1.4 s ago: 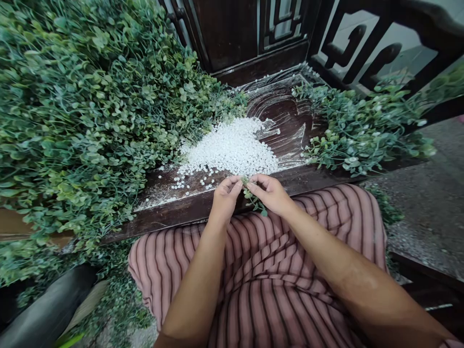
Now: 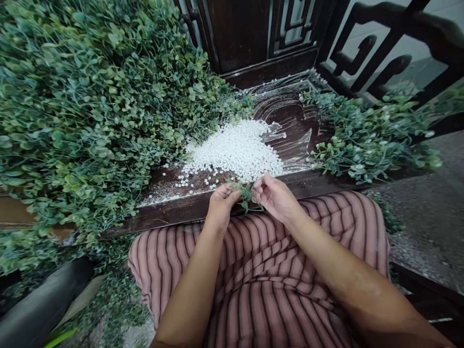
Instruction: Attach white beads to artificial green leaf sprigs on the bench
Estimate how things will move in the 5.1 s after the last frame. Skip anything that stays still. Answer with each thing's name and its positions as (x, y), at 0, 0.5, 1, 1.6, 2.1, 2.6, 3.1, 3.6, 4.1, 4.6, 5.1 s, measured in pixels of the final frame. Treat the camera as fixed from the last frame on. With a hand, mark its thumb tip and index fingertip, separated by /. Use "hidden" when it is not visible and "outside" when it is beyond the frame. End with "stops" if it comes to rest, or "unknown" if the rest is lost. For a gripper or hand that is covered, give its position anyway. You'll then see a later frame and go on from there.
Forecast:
small green artificial leaf sprig: (244, 192) (235, 203) (237, 200) (231, 195) (235, 197) (234, 198) (234, 199) (236, 202) (239, 204) (237, 199) (238, 192)
tiny white bead: hidden hidden hidden (213, 173) (218, 176) (222, 180) (227, 183) (229, 187) (232, 188) hidden hidden
left hand: (246, 190)/(240, 189) (242, 188)/(243, 188) (206, 182)/(209, 179) (216, 176)/(213, 176) (229, 180)/(225, 182) (232, 182)/(230, 180) (229, 183)/(230, 181) (230, 185)/(232, 185) (234, 187)/(232, 186) (230, 182)/(225, 184) (234, 192)/(228, 187)
right hand: (260, 177)/(255, 187) (236, 194)/(233, 196) (237, 189)/(239, 198) (231, 185)/(230, 192) (232, 186)/(230, 191) (233, 186)/(234, 194) (232, 188)/(229, 196) (233, 189)/(234, 198) (235, 189)/(241, 198) (233, 185)/(235, 194) (242, 179)/(242, 186)

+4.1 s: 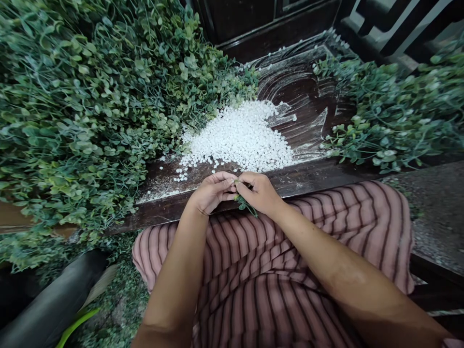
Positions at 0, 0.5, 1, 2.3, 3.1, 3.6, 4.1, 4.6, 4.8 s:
small green artificial leaf sprig: (243, 201) (241, 195) (242, 187) (242, 195) (243, 194) (244, 194) (245, 194) stops
left hand: (236, 182)/(235, 181) (232, 177)/(227, 179) (237, 187)/(231, 181) (240, 177)/(238, 173) (236, 177)/(237, 172) (235, 176)/(237, 171) (234, 178)/(238, 172) (238, 179)/(242, 173) (239, 178)/(243, 173)
right hand: (238, 184)/(245, 194) (236, 180)/(239, 189) (246, 173)/(246, 180) (242, 182)/(246, 192) (242, 179)/(248, 190) stops

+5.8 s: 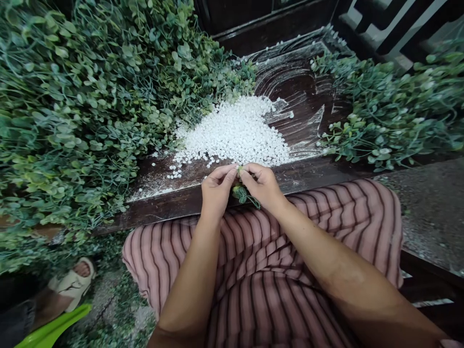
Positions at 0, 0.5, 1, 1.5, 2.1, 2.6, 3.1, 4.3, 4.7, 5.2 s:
small green artificial leaf sprig: (241, 191) (240, 185) (232, 181) (226, 188) (237, 190) (237, 195) (239, 201) (238, 213) stops
left hand: (238, 171)/(237, 167) (241, 189)/(234, 189) (240, 194)/(233, 187) (217, 187)/(212, 183) (236, 192)/(233, 193) (226, 188)/(224, 183) (212, 174)/(216, 172) (224, 189)/(224, 185) stops
right hand: (240, 173)/(242, 183) (242, 169)/(241, 174) (231, 189)/(239, 177) (223, 200)/(227, 192) (235, 173)/(236, 180) (231, 173)/(233, 180) (230, 180)/(233, 189) (226, 188)/(228, 199) stops

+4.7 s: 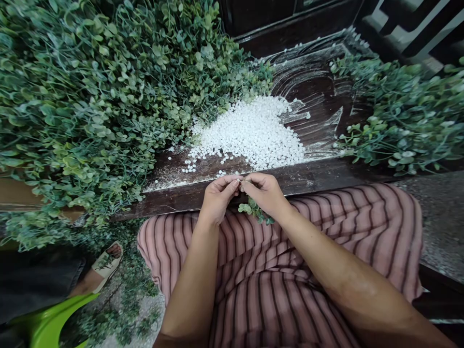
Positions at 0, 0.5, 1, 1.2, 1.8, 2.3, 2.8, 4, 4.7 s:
small green artificial leaf sprig: (253, 208) (255, 207) (256, 206) (259, 204) (247, 197) (252, 197) (259, 188) (253, 185) (253, 186)
left hand: (241, 182)/(240, 180) (242, 182)/(240, 180) (241, 179)/(240, 177) (233, 190)/(231, 184) (243, 192)/(240, 192) (246, 190)/(247, 190) (228, 172)/(231, 166) (247, 175)/(244, 173) (248, 175)/(245, 175)
right hand: (243, 184)/(245, 194) (242, 184)/(244, 194) (241, 181)/(244, 191) (243, 173)/(244, 183) (250, 181)/(251, 166) (249, 182)/(246, 184) (255, 172)/(254, 180) (251, 179)/(253, 189) (251, 179)/(254, 189)

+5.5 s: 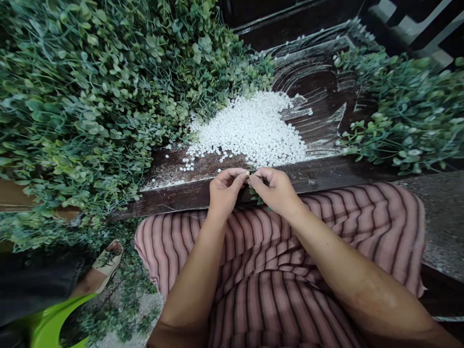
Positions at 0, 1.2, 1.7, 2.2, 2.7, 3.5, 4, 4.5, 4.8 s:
small green artificial leaf sprig: (255, 189) (257, 192) (257, 192) (256, 191) (253, 191) (375, 131) hidden hidden hidden
left hand: (248, 174)/(246, 173) (249, 174)/(246, 173) (249, 174)/(246, 173) (249, 175)/(246, 174) (249, 174)/(246, 173) (243, 171)/(243, 166) (220, 170)/(226, 165) (212, 169)/(221, 167) (214, 169)/(224, 166)
right hand: (251, 177)/(254, 187) (250, 177)/(255, 187) (250, 177)/(254, 187) (250, 177)/(255, 186) (250, 175)/(254, 186) (378, 111)/(367, 127) (328, 94)/(317, 99) (209, 107)/(203, 103) (206, 90)/(203, 91)

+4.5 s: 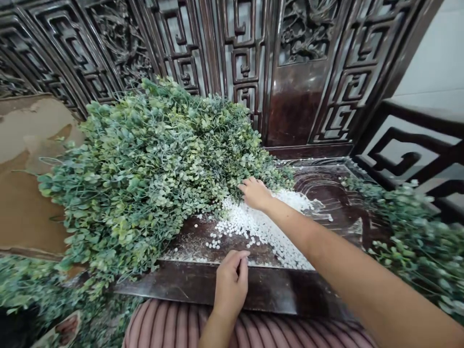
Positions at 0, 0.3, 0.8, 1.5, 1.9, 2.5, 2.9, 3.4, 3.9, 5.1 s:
small green artificial leaf sprig: hidden (243, 187) (286, 211) (310, 318) (316, 320) (303, 300) (301, 301) (303, 305) (300, 306) (298, 308)
left hand: (245, 260)/(253, 258) (245, 259)/(255, 257) (248, 258)/(250, 254) (312, 319)/(295, 292) (295, 303)/(288, 283) (261, 244)/(264, 246) (295, 278)/(289, 273) (296, 281)/(290, 278) stops
right hand: (246, 196)/(240, 191) (246, 184)/(242, 183) (294, 205)/(297, 214) (312, 316)/(310, 309) (326, 293)/(316, 294) (302, 280)/(299, 285) (300, 285)/(298, 295) (302, 288)/(300, 297) stops

